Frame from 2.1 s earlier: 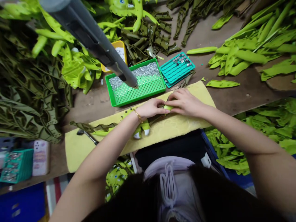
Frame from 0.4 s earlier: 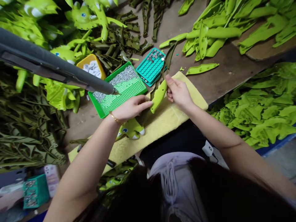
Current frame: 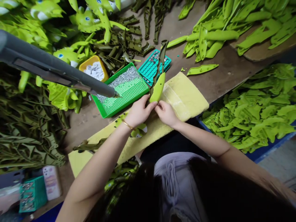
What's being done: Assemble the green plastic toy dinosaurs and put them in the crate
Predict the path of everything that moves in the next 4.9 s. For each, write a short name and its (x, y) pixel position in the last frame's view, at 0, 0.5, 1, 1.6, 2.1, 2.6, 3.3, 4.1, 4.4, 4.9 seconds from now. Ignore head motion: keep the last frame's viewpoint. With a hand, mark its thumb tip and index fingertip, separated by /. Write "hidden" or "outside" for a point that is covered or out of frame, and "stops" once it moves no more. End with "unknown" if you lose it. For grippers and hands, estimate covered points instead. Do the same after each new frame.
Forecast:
green toy dinosaur bow: (135, 128) (120, 131) (108, 133) (108, 133) (106, 133) (109, 133) stops
gray electric screwdriver: (51, 68) (51, 68) (90, 60) (86, 66) (143, 82) (120, 79) (86, 67) (105, 120) (72, 70) (71, 73)
left hand: (157, 102)/(153, 100) (151, 119)/(148, 110) (135, 123)/(135, 114) (135, 124)/(135, 114) (135, 123)/(136, 114) (136, 123)/(134, 115) (130, 124)/(128, 119) stops
right hand: (152, 106)/(156, 111) (70, 75)/(80, 76) (75, 81)/(80, 73) (72, 75)/(82, 74) (130, 95)/(130, 85) (111, 91)/(109, 81) (78, 78)/(82, 74) (107, 128)/(99, 116) (65, 83)/(69, 76) (60, 85)/(70, 77)

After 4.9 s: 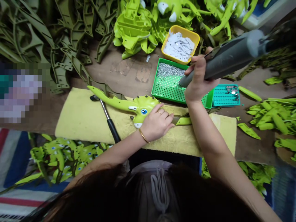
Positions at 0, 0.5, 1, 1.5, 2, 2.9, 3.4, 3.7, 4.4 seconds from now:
green toy dinosaur bow: (145, 110) (146, 109) (146, 109) (147, 111) (149, 108) (150, 110) (151, 112) (151, 112) (159, 113)
gray electric screwdriver: (224, 60) (254, 117) (256, 76) (217, 56) (228, 120) (208, 121) (210, 55) (206, 56) (215, 93)
left hand: (175, 123)/(173, 115) (175, 123)/(173, 115) (175, 123)/(174, 116) (147, 130)/(145, 126) (155, 121)/(154, 118) (157, 123)/(154, 119) (143, 123)/(138, 115) (146, 121)/(141, 117) (154, 123)/(149, 118)
right hand: (207, 57)/(206, 55) (217, 116)/(226, 99) (224, 76)/(227, 60) (200, 55)/(204, 50) (209, 128)/(209, 96) (176, 127)/(179, 104) (185, 57)/(185, 51) (187, 57)/(186, 54) (178, 104)/(181, 96)

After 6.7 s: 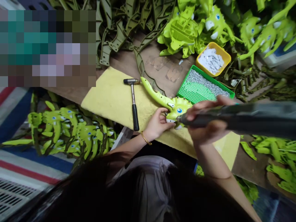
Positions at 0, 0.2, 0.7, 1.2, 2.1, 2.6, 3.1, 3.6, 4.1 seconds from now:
green toy dinosaur bow: (180, 109) (180, 113) (181, 114) (179, 115) (181, 114) (182, 114) (174, 116) (173, 119) (183, 117)
gray electric screwdriver: (243, 118) (269, 65) (251, 64) (256, 90) (249, 61) (244, 61) (225, 64) (189, 80) (242, 61)
left hand: (176, 124)/(169, 113) (176, 127)/(169, 115) (175, 125)/(171, 117) (175, 125)/(172, 116) (175, 127)/(171, 118) (176, 126)/(171, 117) (174, 126)/(171, 117) (173, 126)/(171, 121) (176, 127)/(174, 118)
right hand: (233, 112)/(236, 88) (240, 68)/(240, 59) (226, 67)/(226, 60) (203, 102)/(212, 78) (229, 61)/(230, 55) (222, 64)/(222, 61) (181, 86)/(170, 77) (156, 93)/(159, 84) (224, 58)/(224, 52)

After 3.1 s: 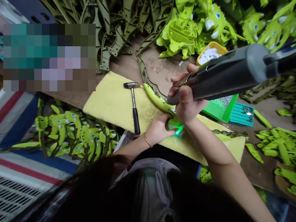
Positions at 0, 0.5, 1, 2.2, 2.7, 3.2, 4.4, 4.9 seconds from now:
green toy dinosaur bow: (175, 120) (174, 122) (184, 120) (181, 129) (182, 131) (192, 131) (124, 101) (132, 105)
gray electric screwdriver: (222, 75) (189, 88) (243, 64) hidden (195, 87) hidden hidden hidden
small white plastic piece: hidden hidden hidden hidden hidden hidden (178, 111) (142, 119)
left hand: (175, 130)/(172, 121) (174, 129)/(171, 124) (177, 131)/(175, 122) (168, 104)/(160, 99) (166, 104)/(158, 99) (176, 127)/(179, 118) (111, 126)/(119, 128) (117, 123)/(128, 129)
right hand: (180, 92)/(169, 82) (155, 98)/(158, 88) (224, 60)/(225, 53) (176, 81)/(168, 71) (161, 88)/(163, 77) (215, 56)/(210, 60) (172, 121)/(167, 114) (145, 125)/(142, 119)

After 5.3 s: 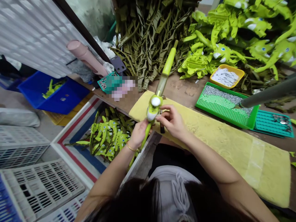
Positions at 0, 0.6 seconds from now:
green toy dinosaur bow: (154, 109) (131, 137)
black-handled hammer: (162, 126) (170, 112)
left hand: (147, 118)/(151, 127) (125, 147)/(119, 153)
right hand: (157, 116)/(160, 111) (176, 123)/(175, 116)

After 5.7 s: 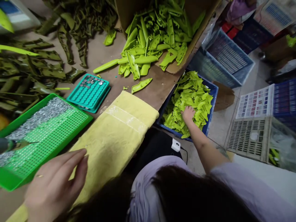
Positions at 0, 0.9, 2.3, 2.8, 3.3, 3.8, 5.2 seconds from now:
green dinosaur shell half: hidden (98, 137) (85, 144) (83, 143) (83, 144) (89, 159) (85, 155)
right hand: (183, 111)/(187, 108) (98, 85)/(99, 85) (79, 123)/(81, 118) (72, 121)/(77, 120) (93, 141)/(91, 132) (93, 151)/(91, 147) (95, 157)/(97, 149)

